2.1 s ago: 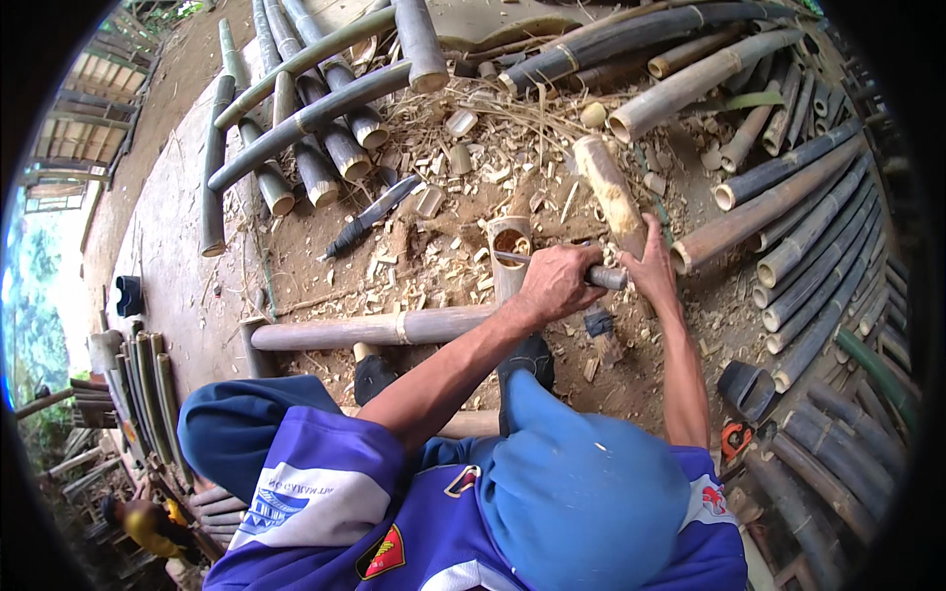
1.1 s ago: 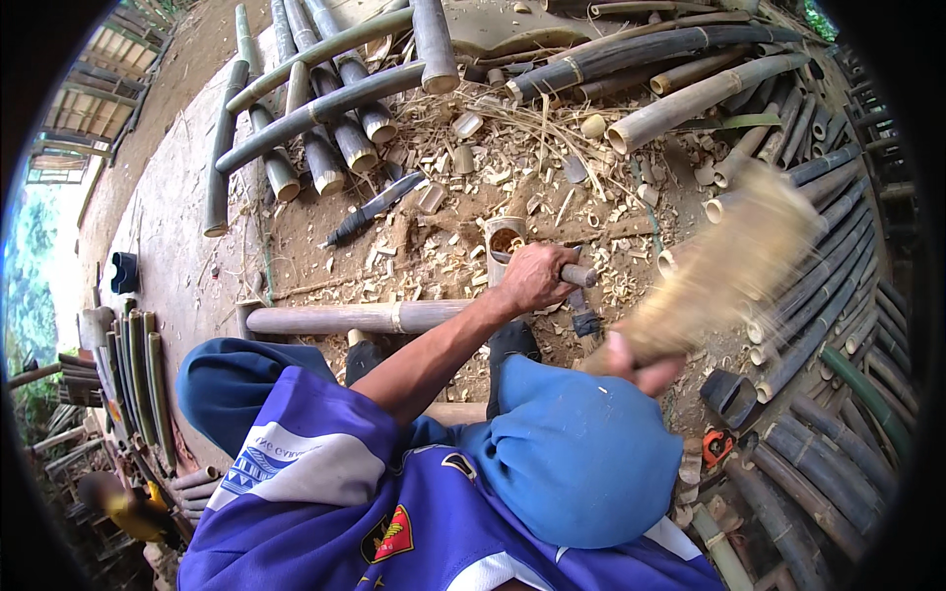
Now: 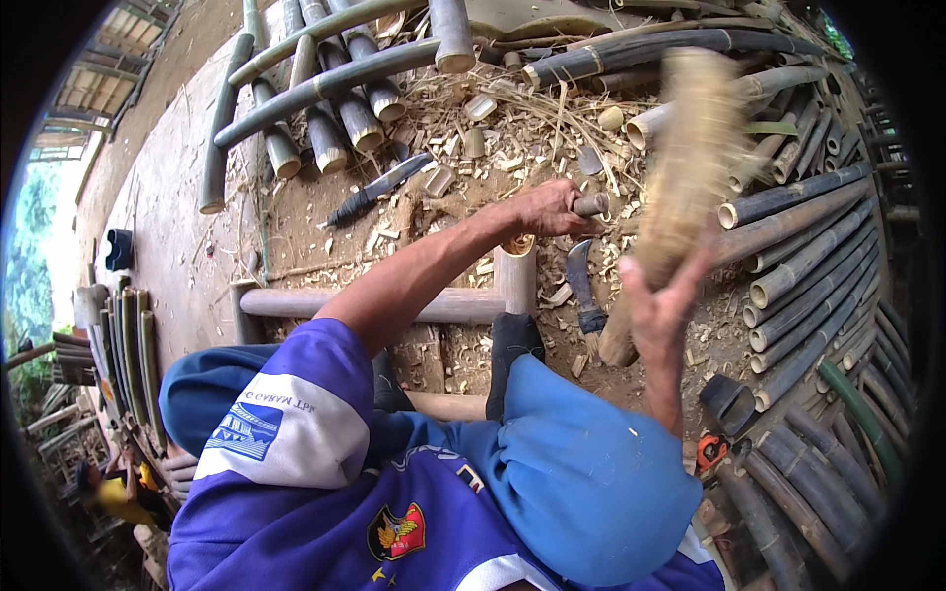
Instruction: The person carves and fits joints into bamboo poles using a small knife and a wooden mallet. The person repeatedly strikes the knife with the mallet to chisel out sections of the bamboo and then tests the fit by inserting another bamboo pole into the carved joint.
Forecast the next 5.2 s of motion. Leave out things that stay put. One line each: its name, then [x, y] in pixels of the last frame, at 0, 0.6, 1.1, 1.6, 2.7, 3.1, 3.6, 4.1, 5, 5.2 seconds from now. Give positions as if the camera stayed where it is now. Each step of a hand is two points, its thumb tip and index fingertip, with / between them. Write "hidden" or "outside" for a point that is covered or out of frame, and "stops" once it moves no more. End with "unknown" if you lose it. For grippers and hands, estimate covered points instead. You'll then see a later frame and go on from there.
frayed wooden mallet: [680, 199] [528, 156] [347, 203] [370, 197] [358, 221] [372, 192] [413, 163] [571, 160] [667, 205] [667, 205]
narrow metal chisel: [565, 214] [462, 202] [462, 216] [462, 231] [496, 222] [509, 219] [477, 198] [376, 182] [401, 229] [401, 229]
left hand: [598, 232]/[583, 230] [438, 161]/[451, 169] [452, 182]/[464, 176] [472, 199]/[473, 192] [494, 198]/[485, 184] [532, 202]/[533, 196] [494, 177]/[498, 181] [395, 179]/[394, 182] [583, 210]/[630, 242] [617, 221]/[631, 234]
right hand: [624, 265]/[687, 192] [577, 254]/[582, 122] [483, 211]/[393, 188] [508, 223]/[429, 170] [504, 221]/[404, 186] [520, 222]/[421, 163] [553, 238]/[475, 139] [596, 230]/[615, 165] [657, 230]/[678, 214] [716, 244]/[739, 272]

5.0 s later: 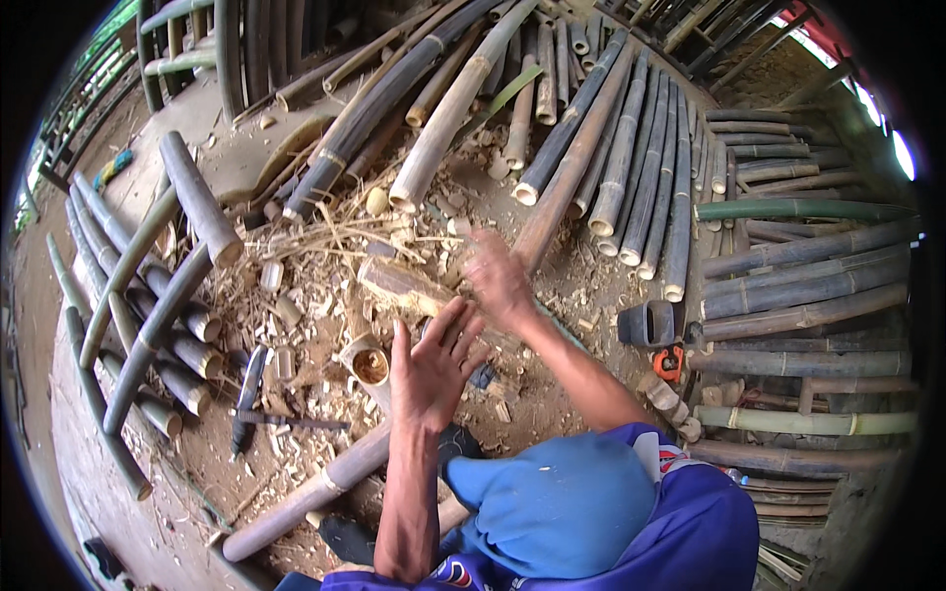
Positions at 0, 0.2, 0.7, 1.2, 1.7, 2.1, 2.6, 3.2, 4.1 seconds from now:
long brown bamboo pole: [573, 163] [573, 163] [569, 218] [537, 250] [530, 254] [519, 218] [367, 188] [369, 149] hidden
left hand: [394, 318]/[453, 303] [424, 307]/[447, 301] [469, 321]/[477, 341] [450, 454]/[420, 403] [440, 468]/[408, 436] [410, 431]/[370, 387] [407, 371]/[382, 307] [391, 399]/[352, 309] [337, 183]/[203, 117]
right hand: [471, 270]/[479, 239] [533, 225]/[571, 225] [545, 302]/[506, 289] [556, 210]/[534, 215] [543, 217]/[525, 228] [532, 178]/[511, 166] [326, 311]/[312, 176] [318, 392]/[304, 216] unknown

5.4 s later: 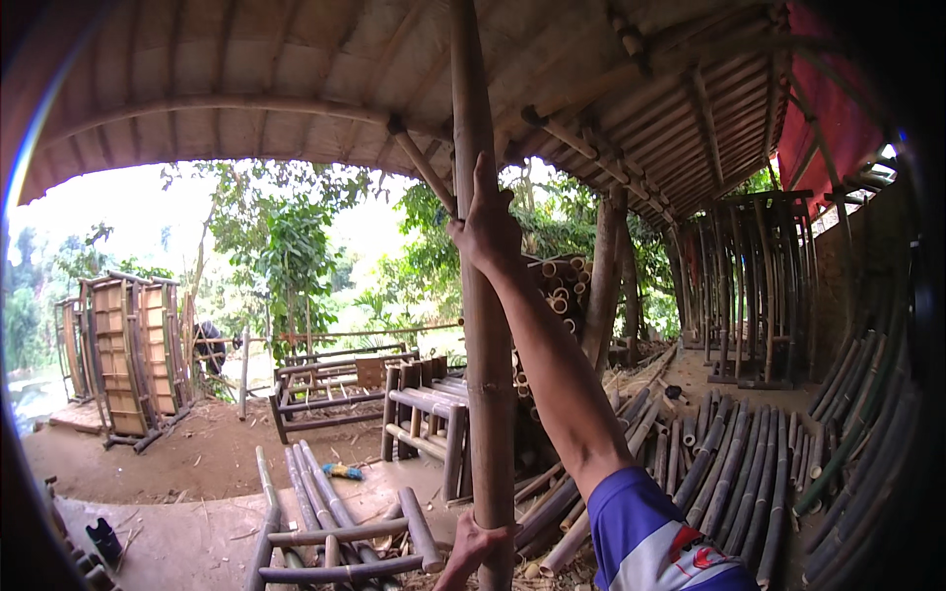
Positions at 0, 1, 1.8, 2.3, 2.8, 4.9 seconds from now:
long brown bamboo pole: [482, 266] [531, 495] [559, 586] [562, 523] [589, 494] [613, 542]
left hand: [515, 528]/[502, 514] [523, 563]/[509, 535] [537, 565]/[522, 551] [531, 579]/[523, 552] outside outside
right hand: [453, 222]/[490, 151] [538, 453]/[577, 397] [589, 507]/[627, 455] [541, 536]/[591, 502] outside/[549, 559] outside

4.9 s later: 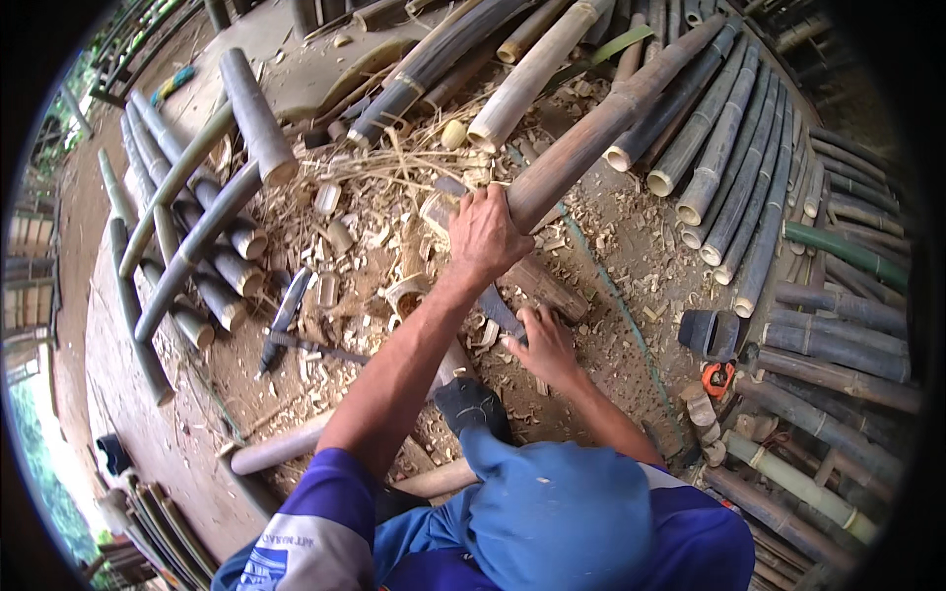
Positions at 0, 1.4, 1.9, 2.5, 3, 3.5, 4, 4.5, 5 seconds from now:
long brown bamboo pole: [613, 118] [597, 154] stops
curved knife with wrapped handle: [510, 322] hidden [478, 262] [511, 292] [536, 361] [456, 391] [445, 391] [510, 357] [418, 373]
left hand: [522, 240]/[495, 202] [492, 277]/[492, 243] [424, 269]/[371, 223] [490, 300]/[440, 235] [465, 373]/[481, 291] [392, 431]/[374, 409] [369, 411]/[363, 399] [506, 391]/[475, 395] [381, 404]/[366, 401]
right hand: [513, 331]/[525, 307] [484, 271]/[486, 254] [428, 251]/[423, 244] [503, 296]/[490, 283] [462, 342]/[463, 335] [428, 334]/[408, 362] [425, 334]/[407, 357] [448, 327]/[454, 345] [390, 334]/[389, 351]

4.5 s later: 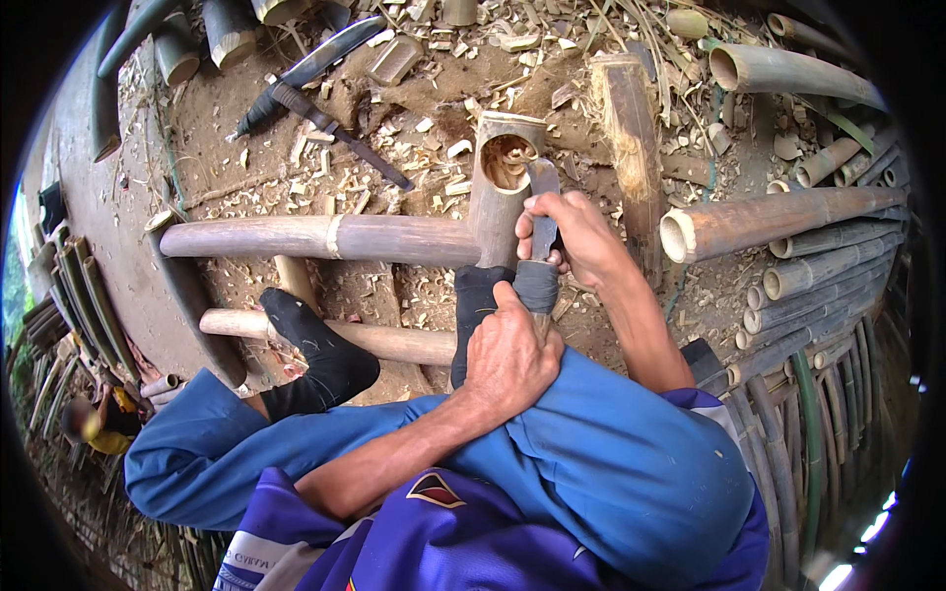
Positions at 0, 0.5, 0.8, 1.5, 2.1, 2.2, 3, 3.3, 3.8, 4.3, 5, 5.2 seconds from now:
curved knife with wrapped handle: [541, 259] [433, 208] [476, 181] [451, 216] [528, 263] [540, 274] [479, 219] [641, 235] [729, 242] [583, 229] [572, 153] [562, 206]
left hand: [545, 333]/[507, 309] [394, 273]/[373, 253] [399, 203]/[387, 198] [368, 223]/[366, 210] [515, 332]/[494, 310] [527, 340]/[505, 312] [433, 252]/[412, 229] [701, 337]/[683, 275] [715, 358]/[738, 321] [564, 267]/[632, 233] [598, 166]/[600, 67] [595, 254]/[636, 173]
right hand: [526, 211]/[518, 234] [453, 177]/[436, 197] [508, 160]/[476, 158] [484, 195]/[442, 200] [521, 223]/[510, 251] [526, 225]/[516, 254] [495, 195]/[466, 193] [653, 229]/[638, 225] [711, 200]/[705, 205] [584, 204]/[593, 200] [574, 142]/[573, 134] [570, 236]/[559, 211]

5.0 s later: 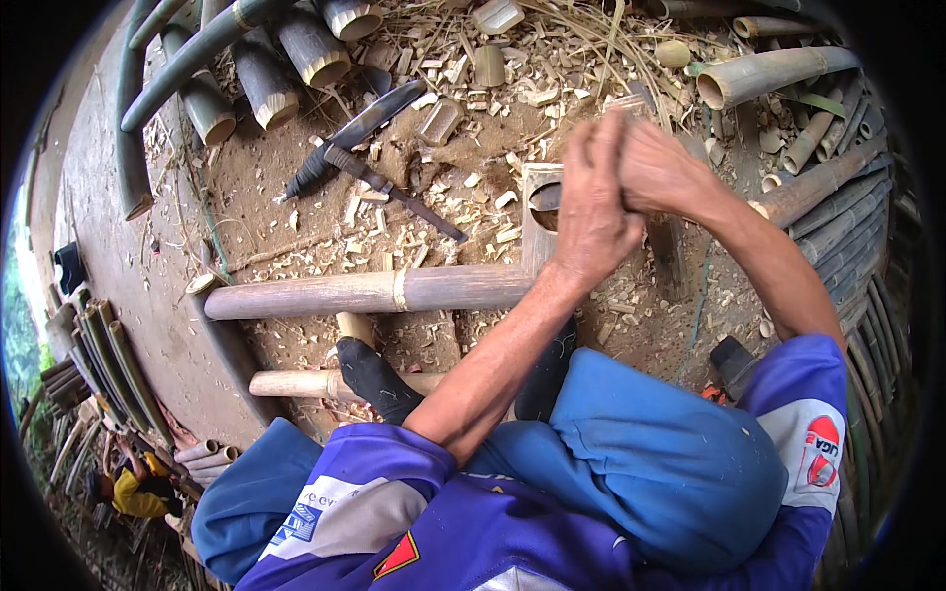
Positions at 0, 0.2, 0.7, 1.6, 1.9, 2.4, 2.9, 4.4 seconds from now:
curved knife with wrapped handle: [606, 192] [600, 238] [612, 220] [606, 248] [602, 243] [544, 301] [492, 214] [635, 311]
left hand: [630, 200]/[625, 119] [635, 275]/[656, 199] [654, 234]/[658, 143] [630, 283]/[660, 192] [633, 277]/[649, 206] [512, 367]/[507, 288] [418, 220]/[433, 205] [596, 196]/[586, 174]
right hand: [602, 181]/[600, 174] [611, 264]/[596, 244] [629, 225]/[624, 200] [607, 269]/[601, 245] [597, 264]/[591, 241] [571, 266]/[543, 266] [526, 216]/[484, 224] [777, 241]/[758, 242]

